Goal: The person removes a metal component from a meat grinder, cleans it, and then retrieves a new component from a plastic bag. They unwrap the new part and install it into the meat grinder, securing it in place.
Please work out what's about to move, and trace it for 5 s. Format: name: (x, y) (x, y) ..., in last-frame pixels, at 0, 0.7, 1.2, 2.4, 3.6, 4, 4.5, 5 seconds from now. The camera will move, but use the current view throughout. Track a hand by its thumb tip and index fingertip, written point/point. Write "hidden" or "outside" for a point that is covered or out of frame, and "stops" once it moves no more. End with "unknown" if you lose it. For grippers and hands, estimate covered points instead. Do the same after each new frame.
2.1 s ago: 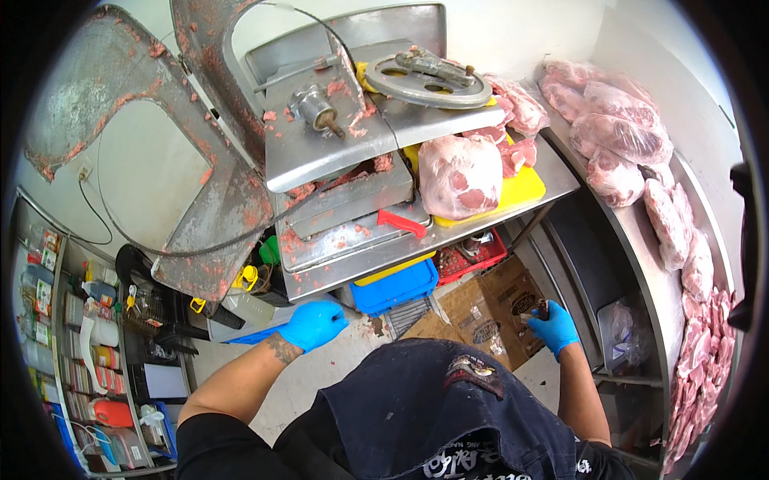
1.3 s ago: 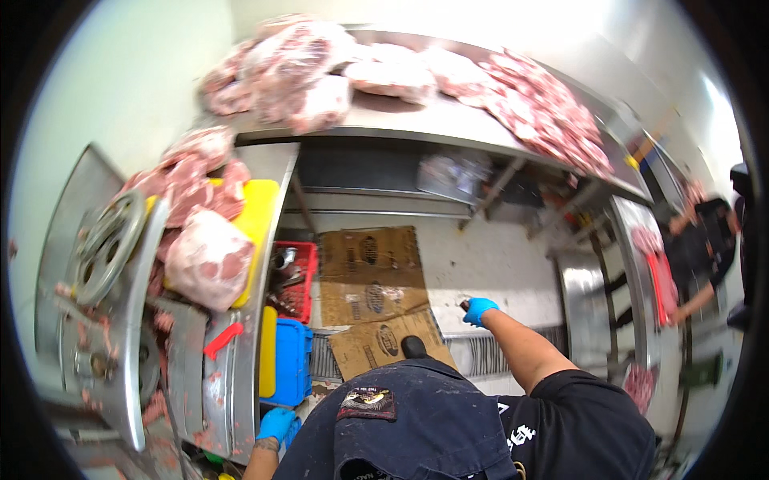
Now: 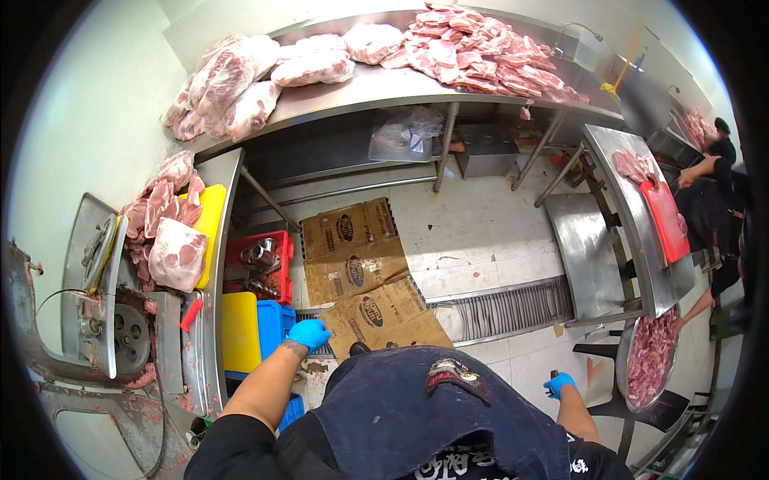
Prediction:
small rusty metal T-shaped part: (554, 377) (462, 272) (453, 200) hidden (366, 187) (373, 171) (351, 173) (291, 214)
left hand: (329, 335)/(323, 335) (274, 353)/(272, 356) (291, 227)/(281, 207) (355, 126)/(363, 101) (294, 399)/(294, 409) (311, 381)/(313, 391) (313, 394)/(318, 404) (311, 416)/(318, 424)
right hand: (543, 386)/(548, 384) (460, 286)/(467, 279) (450, 205)/(450, 199) (428, 153)/(434, 153) (371, 196)/(373, 192) (378, 177)/(378, 176) (355, 180)/(353, 178) (298, 218)/(294, 216)

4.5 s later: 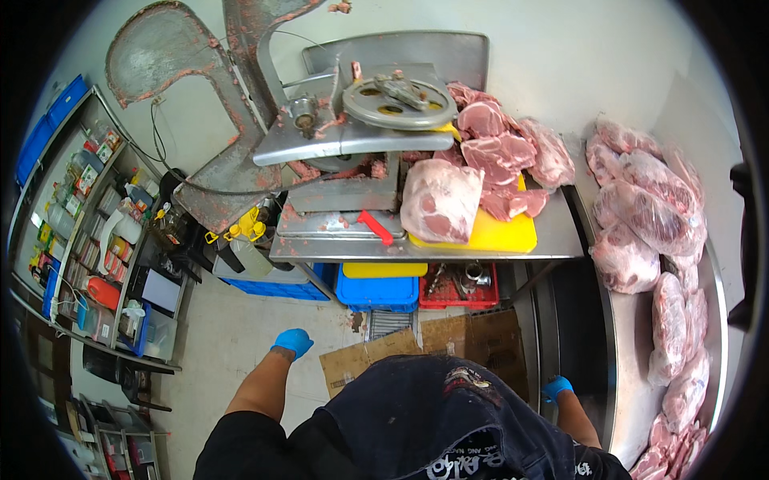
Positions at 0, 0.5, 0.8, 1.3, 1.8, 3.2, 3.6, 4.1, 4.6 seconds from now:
small rusty metal T-shaped part: (549, 384) (504, 328) (501, 306) (425, 272) (353, 259) (582, 159) (575, 159) (578, 148) (544, 187)
small clear plastic bag: hidden hidden hidden hidden hidden (569, 150) (569, 150) (566, 140) (495, 190)
left hand: (311, 342)/(303, 343) (292, 332)/(286, 335) (299, 359)/(293, 362) (313, 393)/(307, 398) (269, 432)/(265, 436) (304, 362)/(299, 364) (286, 395)/(277, 404) (342, 315)/(337, 317) (481, 200)/(483, 164)
right hand: (541, 390)/(544, 385) (500, 339)/(504, 331) (499, 319)/(499, 312) (419, 286)/(417, 280) (351, 273)/(352, 266) (571, 160)/(573, 154) (566, 162)/(570, 158) (571, 142)/(569, 136) (527, 189)/(518, 183)

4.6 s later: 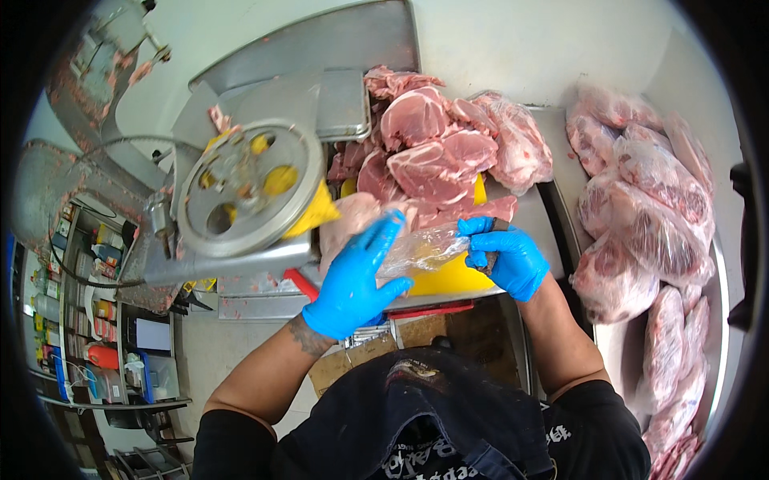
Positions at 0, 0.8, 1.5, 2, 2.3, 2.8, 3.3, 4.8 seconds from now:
small rusty metal T-shaped part: (496, 240) (305, 350) (360, 363) (444, 358) (515, 293) (531, 244) (518, 246) (518, 246)
small clear plastic bag: (423, 250) (284, 349) (316, 336) (295, 340) (299, 343) (319, 348) (297, 352) (279, 352)
left hand: (400, 276)/(398, 222) (264, 346)/(268, 343) (288, 336)/(295, 326) (268, 337)/(268, 334) (273, 342)/(275, 340) (290, 346)/(293, 343) (272, 349)/(274, 347) (246, 343)/(253, 348)
right hand: (474, 238)/(462, 225) (304, 328)/(317, 325) (356, 331)/(364, 332) (446, 325)/(452, 323) (507, 275)/(512, 272) (525, 241)/(533, 223) (526, 263)/(556, 249) (285, 336)/(294, 339)

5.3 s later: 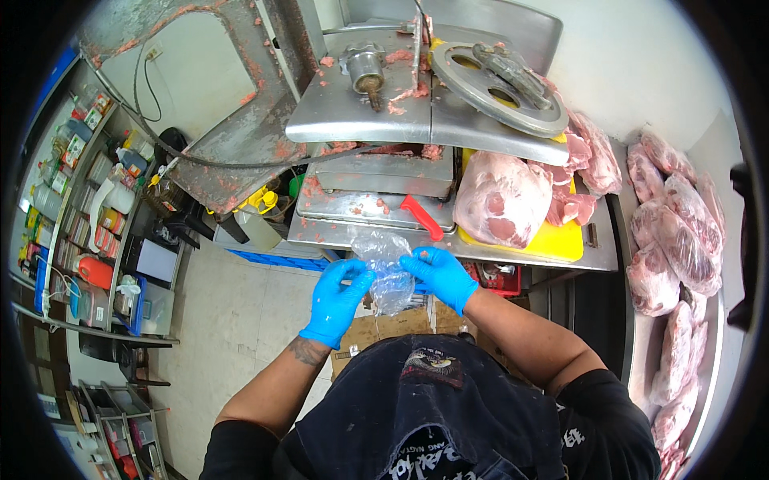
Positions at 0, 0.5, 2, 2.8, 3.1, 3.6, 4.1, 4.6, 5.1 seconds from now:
small clear plastic bag: (384, 268) (376, 276) (472, 298) (536, 242) (549, 240) (548, 240) (544, 241) (548, 243) (531, 358)
large red-handled knife: (417, 212) (417, 212) (592, 301) (603, 312) (584, 297) (585, 297) (585, 296) (588, 352) (504, 474)
left hand: (365, 278)/(361, 269) (368, 274)/(369, 273) (467, 288)/(478, 287) (535, 237)/(541, 221) (544, 238)/(544, 226) (537, 237)/(539, 225) (529, 239)/(527, 229) (531, 248)/(531, 245) (526, 340)/(524, 340)
right hand: (402, 263)/(400, 267) (392, 287)/(380, 278) (564, 385)/(577, 367) (590, 369)/(612, 342) (580, 360)/(592, 331) (584, 357)/(593, 329) (585, 355)/(593, 326) (562, 399)/(578, 382) outside

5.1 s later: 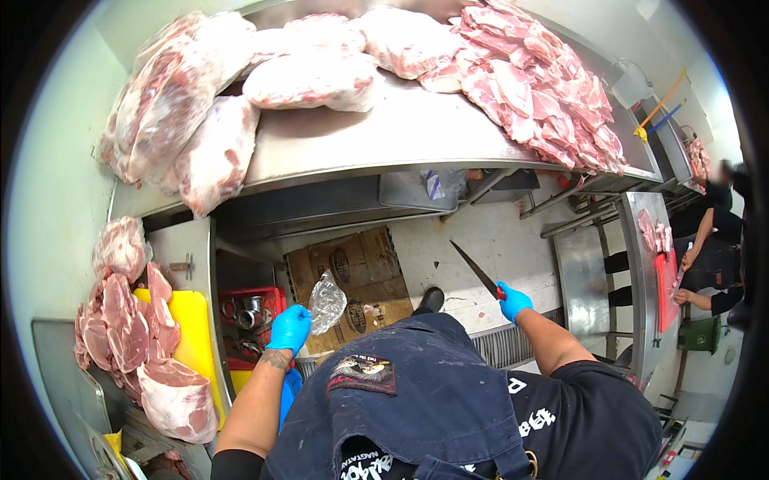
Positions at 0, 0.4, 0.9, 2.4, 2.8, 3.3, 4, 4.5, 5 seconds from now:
small clear plastic bag: (326, 302) (388, 232) hidden hidden hidden hidden hidden hidden hidden
large red-handled knife: (478, 271) (493, 250) (532, 311) (526, 313) (536, 263) (570, 156) (586, 90) (577, 82) (553, 135)
large translucent plastic bag: hidden hidden hidden (427, 206) (465, 187) (496, 175) (514, 173) (513, 168) (447, 122)
left hand: (305, 319)/(306, 318) (371, 241)/(370, 244) (404, 194)/(392, 191) (413, 200)/(408, 201) (455, 181)/(448, 180) (500, 113)/(493, 124) (511, 134)/(502, 133) (516, 149)/(506, 142) (445, 59)/(435, 58)
right hand: (501, 302)/(499, 284) (520, 281)/(516, 264) (537, 348)/(543, 334) (538, 350)/(540, 338) (561, 303)/(563, 290) (571, 224)/(571, 213) (575, 136)/(575, 126) (574, 142)/(573, 129) (580, 199)/(579, 173)

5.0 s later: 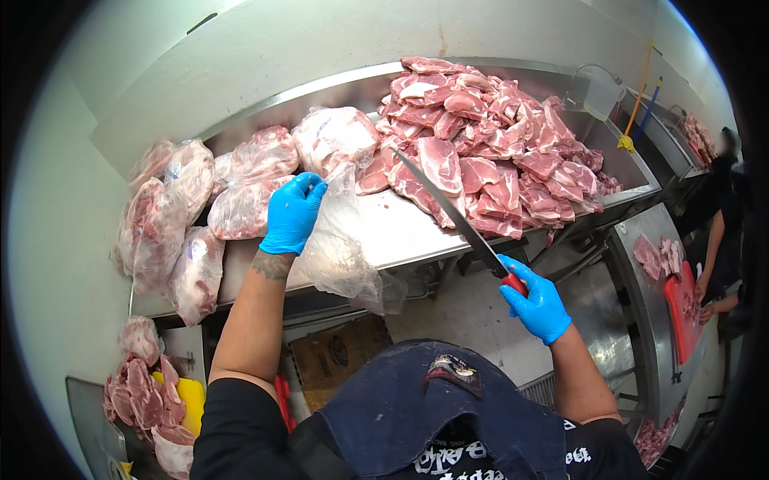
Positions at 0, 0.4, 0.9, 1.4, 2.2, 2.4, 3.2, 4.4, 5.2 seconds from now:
large red-handled knife: (460, 223) (450, 250) (409, 221) (392, 214) (412, 164) (434, 169) (405, 112) (612, 349) (644, 359)
large translucent plastic bag: (340, 246) (343, 241) (344, 248) (316, 239) (328, 236) (321, 234) (420, 258) (539, 302) (618, 284)
left hand: (323, 185)/(318, 184) (337, 179)/(331, 175) (341, 189)/(336, 192) (280, 163)/(279, 168) (311, 174)/(309, 174) (298, 180)/(304, 184) (412, 250)/(418, 185) (541, 289)/(541, 288) (625, 275)/(621, 279)
right hand: (503, 289)/(502, 258) (499, 293)/(488, 266) (463, 268)/(451, 240) (457, 270)/(442, 240) (439, 206)/(444, 181) (438, 225)/(452, 207) (403, 178)/(409, 160) (591, 391)/(597, 387) (619, 398)/(640, 384)

